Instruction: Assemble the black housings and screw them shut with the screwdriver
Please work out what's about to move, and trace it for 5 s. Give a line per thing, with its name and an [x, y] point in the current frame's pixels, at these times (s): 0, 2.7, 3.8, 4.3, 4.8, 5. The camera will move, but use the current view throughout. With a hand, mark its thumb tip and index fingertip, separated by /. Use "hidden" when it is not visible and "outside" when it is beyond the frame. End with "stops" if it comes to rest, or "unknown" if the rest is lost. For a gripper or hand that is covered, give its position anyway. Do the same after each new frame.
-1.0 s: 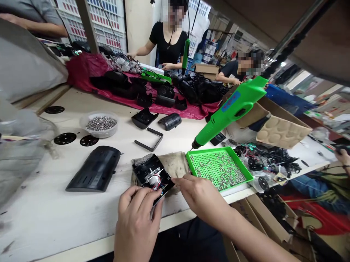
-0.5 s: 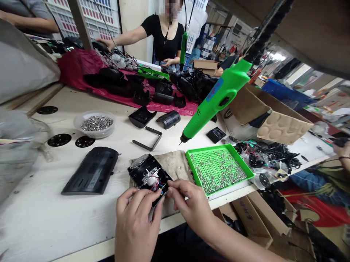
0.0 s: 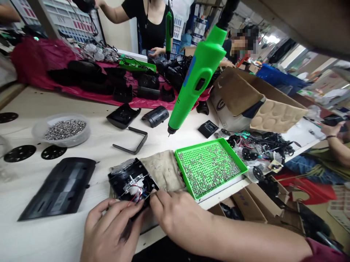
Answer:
curved black slotted housing cover: [155, 116] [151, 120] [128, 139] [139, 131] [132, 151] [136, 157]
right hand: [159, 208]/[152, 202] [155, 120]/[156, 117] [140, 134]/[138, 139] [151, 123]/[130, 142] [152, 133]/[128, 161] [155, 137]/[132, 160]

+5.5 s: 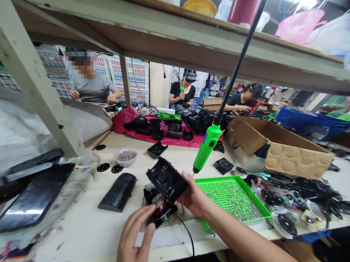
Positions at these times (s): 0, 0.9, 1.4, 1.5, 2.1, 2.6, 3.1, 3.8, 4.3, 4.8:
black housing body with motor and cord: [160, 205] [160, 205] [160, 205] [159, 206] [153, 214] [163, 222] [163, 220] [164, 218] [165, 216] [164, 212]
curved black slotted housing cover: [167, 180] [148, 171] [164, 198] [160, 202] [159, 198] [166, 204] [166, 205] [167, 204] [167, 201] [168, 199]
left hand: [151, 224]/[153, 207] [136, 164]/[147, 153] [112, 203]/[131, 187] [115, 204]/[132, 188] [134, 196]/[141, 186] [161, 192]/[153, 183] [167, 190]/[154, 186] [167, 188]/[157, 184] [169, 185]/[159, 185] [171, 182]/[161, 180]
right hand: [181, 171]/[168, 185] [154, 203]/[159, 158] [167, 227]/[178, 191] [162, 229]/[172, 195] [159, 219]/[172, 194] [170, 227]/[180, 199] [170, 231]/[178, 200] [173, 225]/[178, 198] [165, 234]/[178, 191] [170, 225]/[180, 190]

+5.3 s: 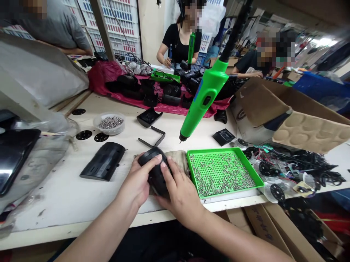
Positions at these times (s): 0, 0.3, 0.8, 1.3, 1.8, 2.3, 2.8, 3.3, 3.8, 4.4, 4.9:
black housing body with motor and cord: [155, 181] [154, 179] [152, 184] [164, 181] [169, 187] [168, 196] [163, 204] [128, 194] [140, 191] [143, 190] [134, 192]
curved black slotted housing cover: [156, 171] [155, 170] [148, 171] [162, 190] [167, 199] [170, 197] [165, 201] [130, 190] [142, 187] [145, 187] [137, 188]
left hand: [160, 156]/[152, 152] [158, 157]/[149, 151] [147, 164]/[150, 158] [172, 191]/[144, 157] [181, 197]/[152, 162] [178, 205]/[162, 172] [175, 195]/[164, 168] [117, 180]/[125, 169] [138, 180]/[140, 167] [138, 178]/[140, 169] [131, 181]/[133, 169]
right hand: [160, 193]/[161, 164] [157, 192]/[165, 159] [168, 187]/[173, 176] [196, 168]/[182, 157] [190, 163]/[163, 164] [187, 177]/[148, 171] [161, 158]/[147, 165] [174, 180]/[174, 182] [178, 181]/[174, 181] [153, 166]/[152, 167] [163, 172]/[159, 174]

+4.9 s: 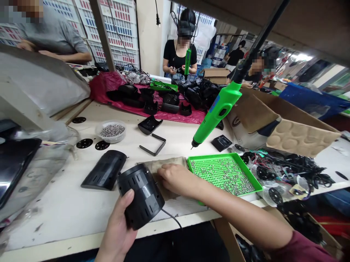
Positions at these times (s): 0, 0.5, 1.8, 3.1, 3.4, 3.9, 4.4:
black housing body with motor and cord: [140, 199] [136, 196] [139, 199] [139, 195] [143, 199] [151, 198] [153, 198]
curved black slotted housing cover: [141, 196] [137, 193] [140, 195] [140, 192] [144, 195] [151, 195] [154, 194]
left hand: [136, 189]/[136, 176] [130, 182]/[133, 176] [133, 186]/[134, 175] [131, 183]/[135, 176] [136, 184]/[138, 176] [148, 181]/[145, 174] [153, 180]/[147, 173]
right hand: [165, 179]/[162, 180] [155, 187]/[156, 189] [178, 196]/[176, 198] [175, 209]/[163, 185] [168, 185]/[150, 170] [187, 168]/[186, 173] [181, 172]/[180, 176]

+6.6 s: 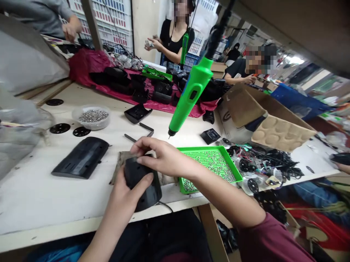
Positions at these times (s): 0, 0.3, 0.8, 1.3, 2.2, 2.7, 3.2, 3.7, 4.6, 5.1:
black housing body with motor and cord: [142, 186] [130, 181] [144, 165] [146, 164] [142, 169] [135, 186] [139, 188] [137, 194] [138, 192] [131, 185]
curved black slotted housing cover: [143, 182] [131, 177] [145, 162] [147, 161] [143, 166] [136, 182] [140, 185] [138, 190] [139, 188] [132, 181]
green electric screwdriver: [191, 97] [191, 97] [191, 97] [191, 97] [191, 97] [190, 120] [227, 136] [219, 144] [268, 168] [262, 173]
left hand: [151, 171]/[137, 159] [127, 162]/[123, 156] [142, 152]/[140, 148] [147, 150]/[143, 148] [140, 153]/[138, 150] [128, 170]/[130, 164] [142, 170]/[134, 163] [141, 175]/[129, 165] [143, 174]/[134, 164] [134, 168]/[123, 162]
right hand: [143, 157]/[135, 153] [188, 166]/[183, 161] [189, 169]/[188, 173] [187, 163]/[185, 166] [199, 123]/[190, 107] [189, 125]/[176, 116] [211, 148]/[187, 130] [217, 153]/[188, 135] unknown

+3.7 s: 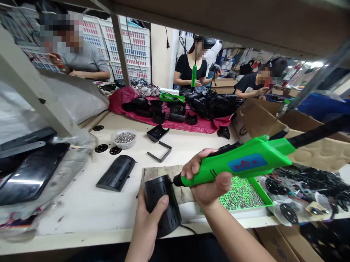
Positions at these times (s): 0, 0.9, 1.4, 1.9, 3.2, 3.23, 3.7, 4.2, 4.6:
black housing body with motor and cord: [161, 207] [162, 206] [156, 198] [151, 200] [144, 197] [142, 197] [140, 199] [149, 196] [152, 199]
curved black slotted housing cover: [162, 204] [163, 202] [158, 195] [151, 195] [144, 193] [143, 193] [141, 195] [150, 192] [152, 195]
green electric screwdriver: [235, 163] [272, 184] [274, 190] [300, 235] [281, 181] [285, 181] [269, 177] [240, 174] [248, 183]
left hand: [165, 189]/[153, 179] [167, 189]/[158, 179] [160, 183]/[149, 176] [154, 185]/[138, 174] [142, 185]/[139, 175] [138, 185]/[138, 175] [134, 187]/[138, 177] [147, 183]/[144, 174] [151, 184]/[145, 174]

